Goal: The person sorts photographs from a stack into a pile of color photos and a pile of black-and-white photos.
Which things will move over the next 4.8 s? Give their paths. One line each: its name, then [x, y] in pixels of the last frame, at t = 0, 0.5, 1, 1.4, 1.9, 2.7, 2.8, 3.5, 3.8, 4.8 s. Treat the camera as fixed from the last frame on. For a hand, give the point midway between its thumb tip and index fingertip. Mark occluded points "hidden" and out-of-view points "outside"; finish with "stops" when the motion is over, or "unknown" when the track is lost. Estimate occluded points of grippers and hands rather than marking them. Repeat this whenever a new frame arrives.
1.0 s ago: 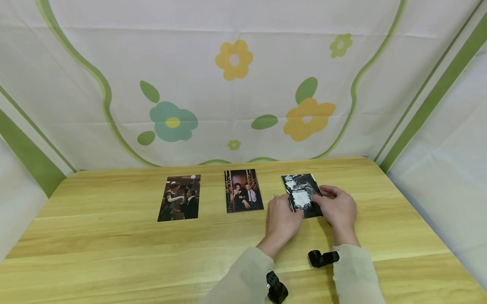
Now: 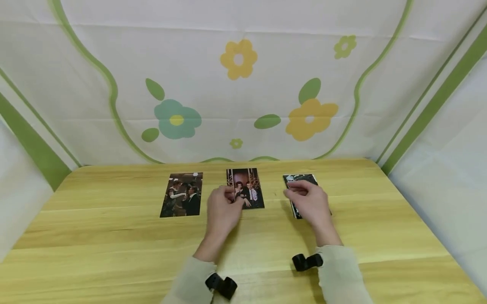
color photo of a seated couple: [245, 188] [245, 188] [243, 188] [244, 188] [243, 186] [193, 189] [188, 191] [183, 194] stops
left hand: [238, 197] [228, 201] [231, 200] [231, 199] [227, 195] [174, 195] [169, 197] [164, 200] [164, 200] [206, 185]
right hand: [286, 189] [258, 196] [256, 198] [256, 199] [255, 196] [206, 200] [200, 202] [194, 204] [193, 205] [245, 186]

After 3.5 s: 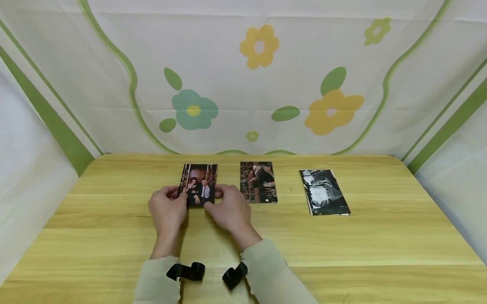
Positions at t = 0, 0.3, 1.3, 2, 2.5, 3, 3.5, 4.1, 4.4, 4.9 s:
left hand: [179, 191] [179, 191] [221, 179] [243, 191] stops
right hand: [209, 197] [208, 197] [260, 181] [277, 185] [274, 190] [271, 191] stops

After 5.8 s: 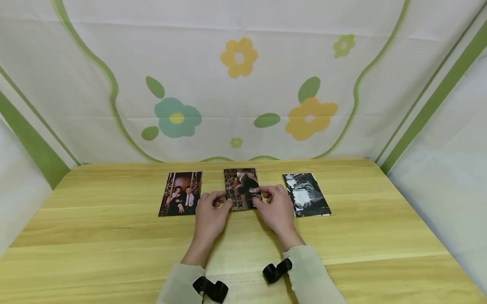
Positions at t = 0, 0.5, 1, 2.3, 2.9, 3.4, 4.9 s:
brown-toned color photo of a figure in a black vest: [243, 188] [243, 187] [243, 185] [242, 184] [241, 183] [240, 179] [219, 181]
left hand: [228, 197] [228, 197] [227, 196] [227, 194] [227, 194] [224, 191] [199, 189]
right hand: [255, 196] [254, 194] [255, 192] [256, 191] [254, 190] [254, 186] [233, 193]

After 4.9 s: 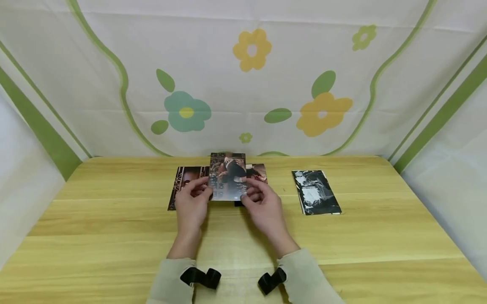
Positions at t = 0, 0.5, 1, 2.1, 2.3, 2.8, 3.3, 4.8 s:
brown-toned color photo of a figure in a black vest: [228, 177] [209, 178] [191, 183] [190, 187] [190, 187] [189, 189] [190, 185] [190, 185]
reddish color photo of two faces: [257, 173] [257, 173] [257, 173] [257, 173] [257, 173] [257, 173] [257, 173] [253, 185]
left hand: [208, 185] [186, 182] [166, 187] [168, 192] [168, 193] [170, 194] [171, 191] [240, 196]
right hand: [242, 189] [219, 192] [199, 195] [198, 198] [198, 199] [199, 201] [219, 199] [263, 189]

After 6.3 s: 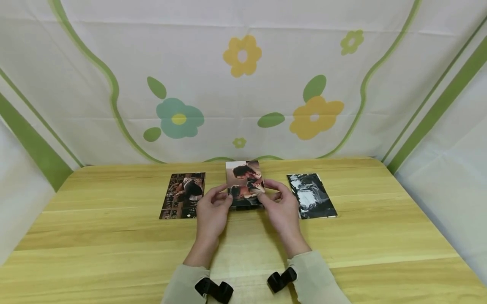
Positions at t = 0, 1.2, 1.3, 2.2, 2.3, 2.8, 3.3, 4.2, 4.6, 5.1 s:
reddish color photo of two faces: [245, 183] [223, 183] [214, 183] [185, 193] stops
left hand: [229, 192] [205, 191] [195, 191] [163, 198] [163, 200] [163, 200] [162, 201] [178, 195] [224, 196] [233, 200]
right hand: [260, 187] [241, 193] [231, 194] [197, 203] [197, 203] [196, 203] [196, 204] [209, 200] [259, 189] [260, 193]

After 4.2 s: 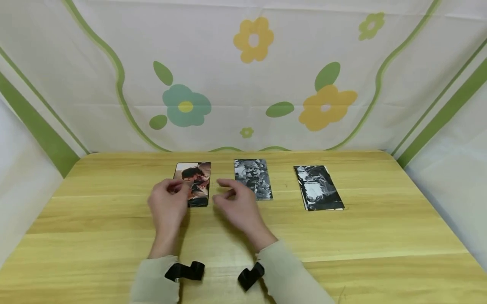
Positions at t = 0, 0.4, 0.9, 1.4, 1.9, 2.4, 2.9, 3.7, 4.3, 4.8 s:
black-and-white photo of a crowd: [253, 178] [253, 178] [256, 179] [256, 177] [254, 170] [266, 168] [319, 173] [321, 187] [317, 184] [317, 184]
left hand: [185, 185] [231, 187] [240, 191] [237, 187] [230, 178] [242, 178] [302, 181] [305, 198] [293, 199] [239, 189]
right hand: [215, 190] [265, 180] [267, 185] [267, 184] [268, 177] [282, 175] [334, 174] [335, 189] [313, 177] [271, 185]

